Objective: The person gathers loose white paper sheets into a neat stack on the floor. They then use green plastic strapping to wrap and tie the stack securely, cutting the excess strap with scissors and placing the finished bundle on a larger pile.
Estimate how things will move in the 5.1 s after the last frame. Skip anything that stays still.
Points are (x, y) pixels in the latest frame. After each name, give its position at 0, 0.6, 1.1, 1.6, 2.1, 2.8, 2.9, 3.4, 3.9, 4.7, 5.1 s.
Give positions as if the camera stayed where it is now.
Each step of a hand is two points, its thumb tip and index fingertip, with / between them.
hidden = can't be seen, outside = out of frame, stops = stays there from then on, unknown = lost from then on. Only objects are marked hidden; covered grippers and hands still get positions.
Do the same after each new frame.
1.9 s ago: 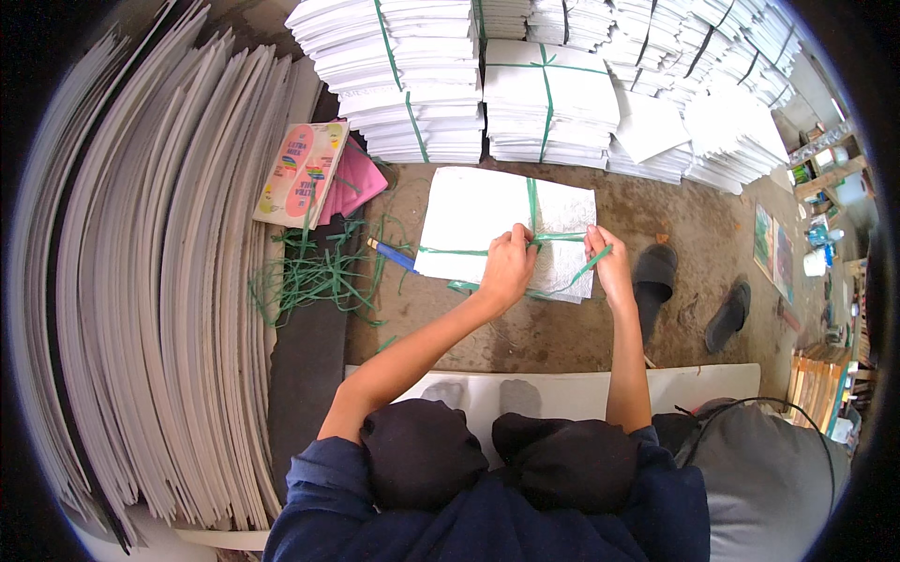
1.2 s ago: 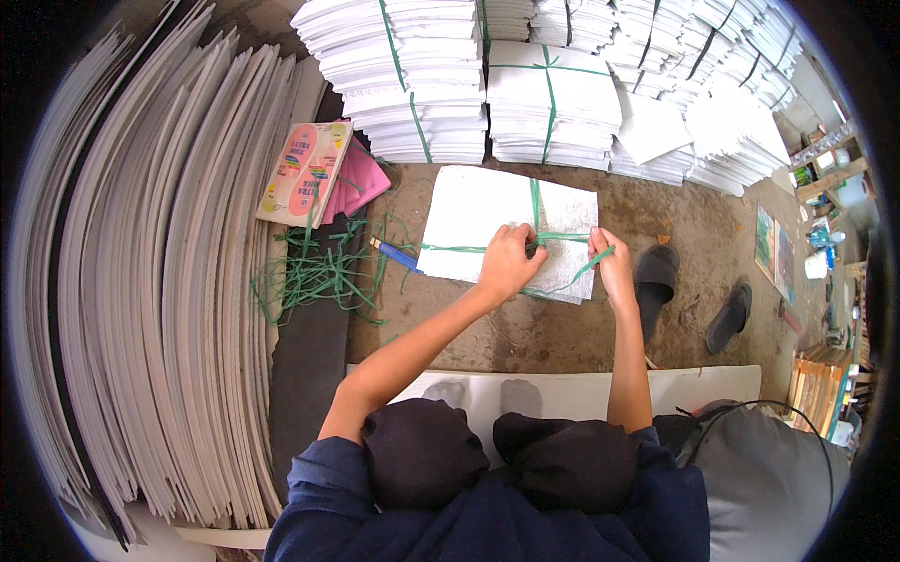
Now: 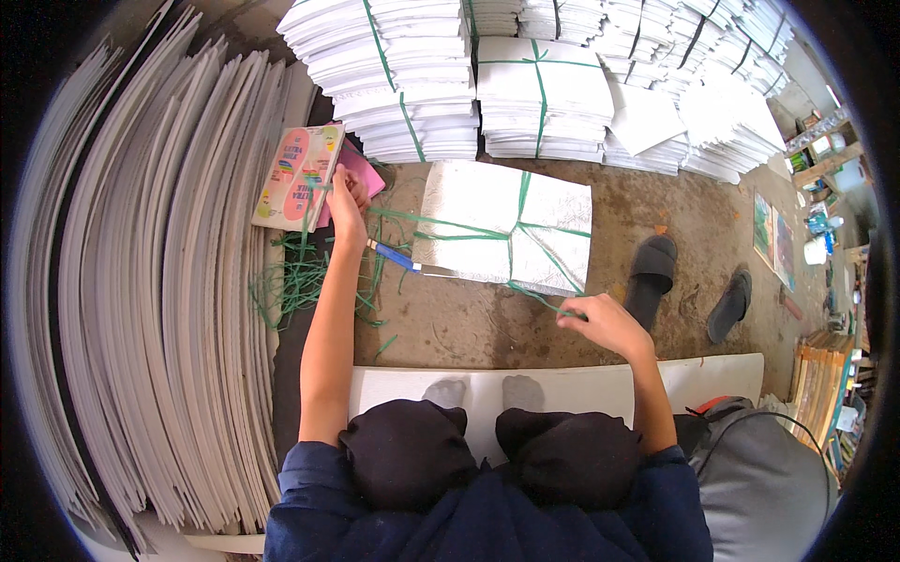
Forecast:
left hand: (342, 164)/(356, 184) (389, 229)/(347, 214) (513, 257)/(506, 242) (505, 234)/(502, 239) (502, 232)/(500, 237) (518, 208)/(513, 217) (521, 206)/(516, 215) (521, 189)/(526, 202) (519, 201)/(520, 219) (523, 205)/(521, 224) (509, 200)/(503, 213)
right hand: (572, 314)/(571, 312) (645, 245)/(650, 232) (533, 282)/(536, 272) (678, 253)/(696, 238) (539, 239)/(534, 226) (534, 249)/(546, 240) (535, 243)/(543, 238) (524, 255)/(526, 262) (544, 204)/(538, 208) (531, 216)/(535, 200) (528, 216)/(536, 204)

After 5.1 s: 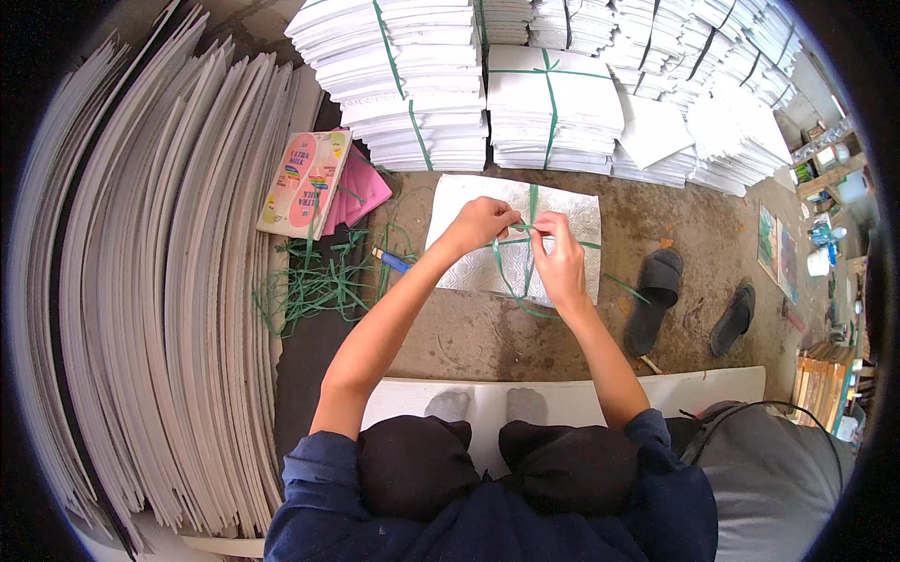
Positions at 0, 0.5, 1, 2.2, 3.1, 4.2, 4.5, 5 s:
left hand: (518, 214)/(512, 227) (523, 218)/(515, 217) (503, 205)/(506, 210) (533, 228)/(534, 233) (512, 217)/(506, 237) (517, 202)/(514, 207) (468, 184)/(451, 203) (415, 190)/(401, 200)
right hand: (537, 231)/(546, 219) (534, 222)/(549, 214) (548, 217)/(562, 214) (643, 155)/(647, 156) (533, 211)/(550, 197) (582, 186)/(569, 200) (635, 188)/(630, 221) (638, 231)/(633, 261)

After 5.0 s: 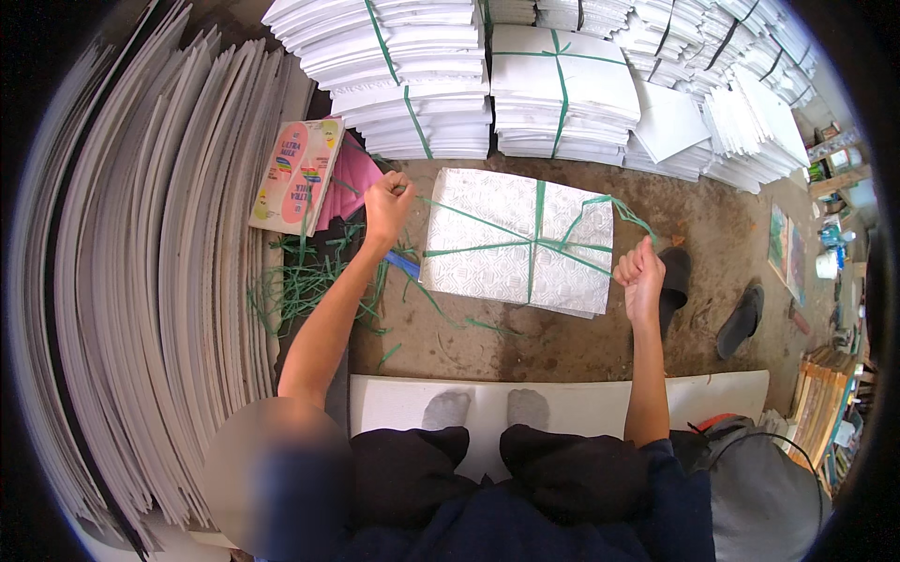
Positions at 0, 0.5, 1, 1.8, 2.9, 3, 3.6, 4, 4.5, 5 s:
left hand: (413, 185)/(398, 196) (470, 257)/(465, 238) (457, 249)/(455, 236) (452, 177)/(454, 208) (508, 236)/(494, 221) (509, 235)/(495, 220) (501, 220)/(499, 228) (530, 243)/(530, 247) (518, 235)/(519, 242) (518, 240)/(514, 235)
right hand: (653, 237)/(645, 269) (639, 238)/(633, 267) (632, 244)/(625, 274) (660, 227)/(653, 263) (618, 303)/(625, 300) (614, 306)/(621, 302) (612, 331)/(609, 335) (548, 157)/(544, 166) (534, 241)/(531, 215) (532, 236)/(546, 223)

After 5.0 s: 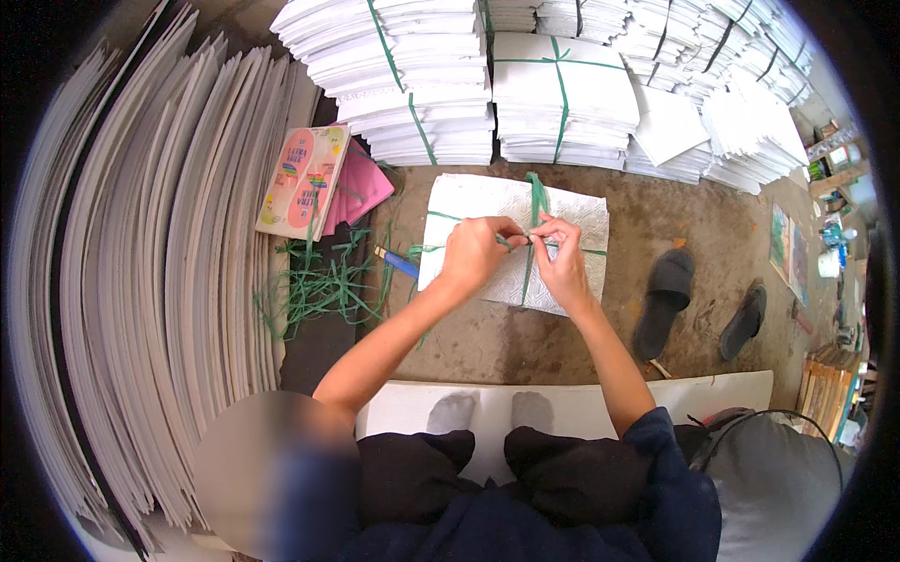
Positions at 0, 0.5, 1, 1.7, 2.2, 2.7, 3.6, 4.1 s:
left hand: (520, 242)/(516, 236) (522, 234)/(525, 232) (523, 229)/(523, 229) (510, 247)/(506, 240) (489, 247)/(483, 245) (523, 255)/(528, 255) (516, 243)/(516, 252) (517, 246)/(509, 243)
right hand: (533, 238)/(547, 224) (533, 243)/(540, 204) (706, 237)/(725, 244) (564, 208)/(571, 240) (570, 231)/(571, 257) (580, 185)/(582, 175) (532, 245)/(532, 225) (532, 246)/(543, 229)

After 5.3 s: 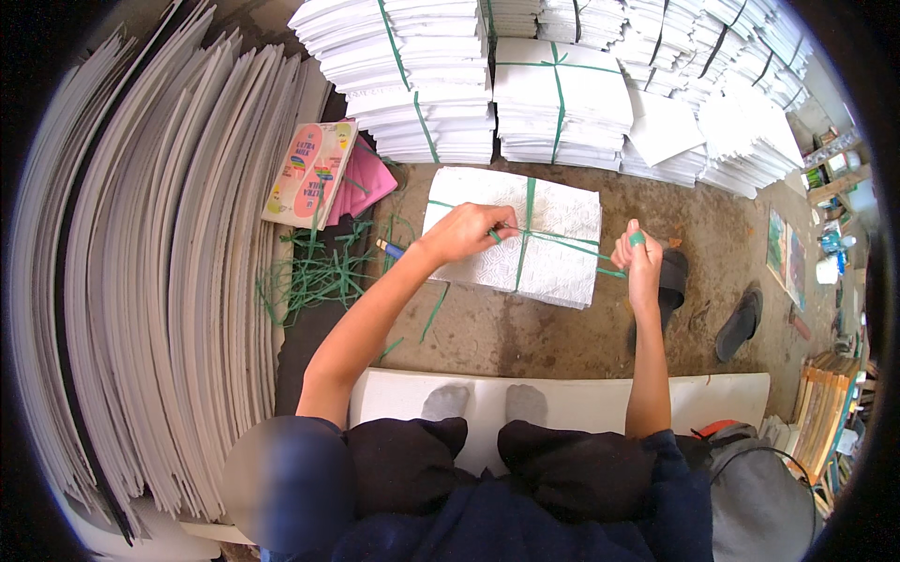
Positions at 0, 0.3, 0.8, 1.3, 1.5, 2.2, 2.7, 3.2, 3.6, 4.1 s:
blue utility knife: (391, 249) (391, 249) (391, 249) (391, 249) (393, 260) (349, 276) (576, 272) (601, 290) (545, 289) (511, 277)
left hand: (510, 236)/(507, 228) (485, 227)/(484, 221) (432, 241)/(443, 243) (400, 305)/(396, 286) (408, 278)/(410, 259) (385, 286)/(369, 272) (489, 266)/(472, 247) (520, 254)/(505, 239) (498, 249)/(485, 252) (485, 252)/(475, 271)
right hand: (640, 222)/(638, 256) (639, 227)/(636, 258) (606, 266)/(608, 297) (467, 351)/(449, 340) (462, 339)/(452, 334) (418, 318)/(411, 323) (592, 250)/(575, 250) (609, 272)/(593, 270) (539, 299)/(536, 290) (515, 298)/(523, 293)

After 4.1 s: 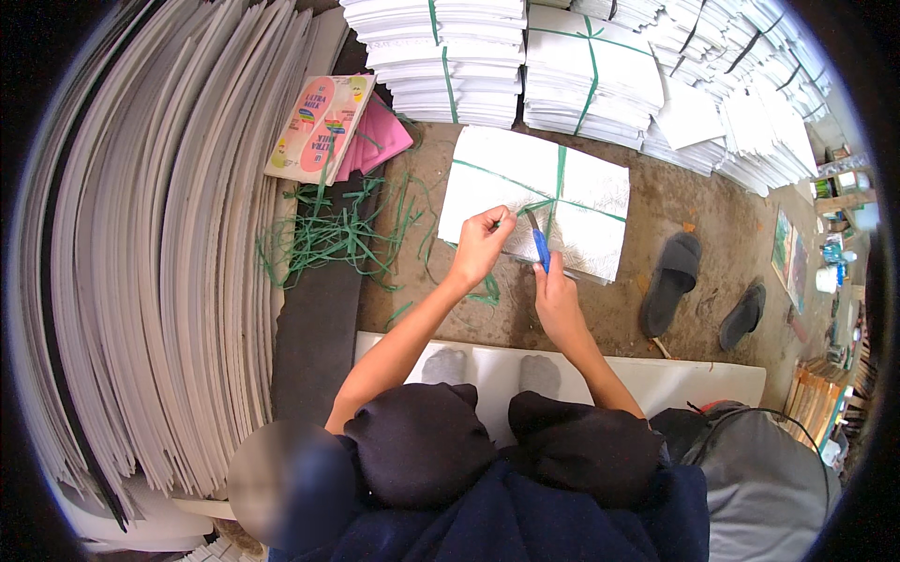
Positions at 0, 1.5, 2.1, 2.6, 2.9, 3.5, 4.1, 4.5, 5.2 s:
stack of white paper sheets: (536, 202) (536, 202) (540, 200) (541, 197) (542, 198) (553, 186) (645, 2) outside (578, 76)
green plastic strap: (555, 200) (560, 199) (560, 199) (556, 201) (554, 197) (583, 168) outside outside (602, 70)
blue utility knife: (540, 243) (505, 305) (531, 286) stops
green strap offcut: hidden (411, 293) (428, 298) stops
left hand: (513, 215)/(500, 234) (386, 266)/(373, 256) (468, 178)/(458, 171) (509, 202)/(507, 179) (523, 185)/(515, 175) (450, 172)/(455, 182) outside/(543, 18) (571, 10)/outside (357, 284)/(334, 274)
right hand: (540, 266)/(547, 262) (508, 315)/(513, 301) (603, 243)/(596, 239) (571, 211)/(576, 181) (564, 202)/(567, 178) (585, 167)/(605, 151) outside outside (485, 218)/(481, 208)

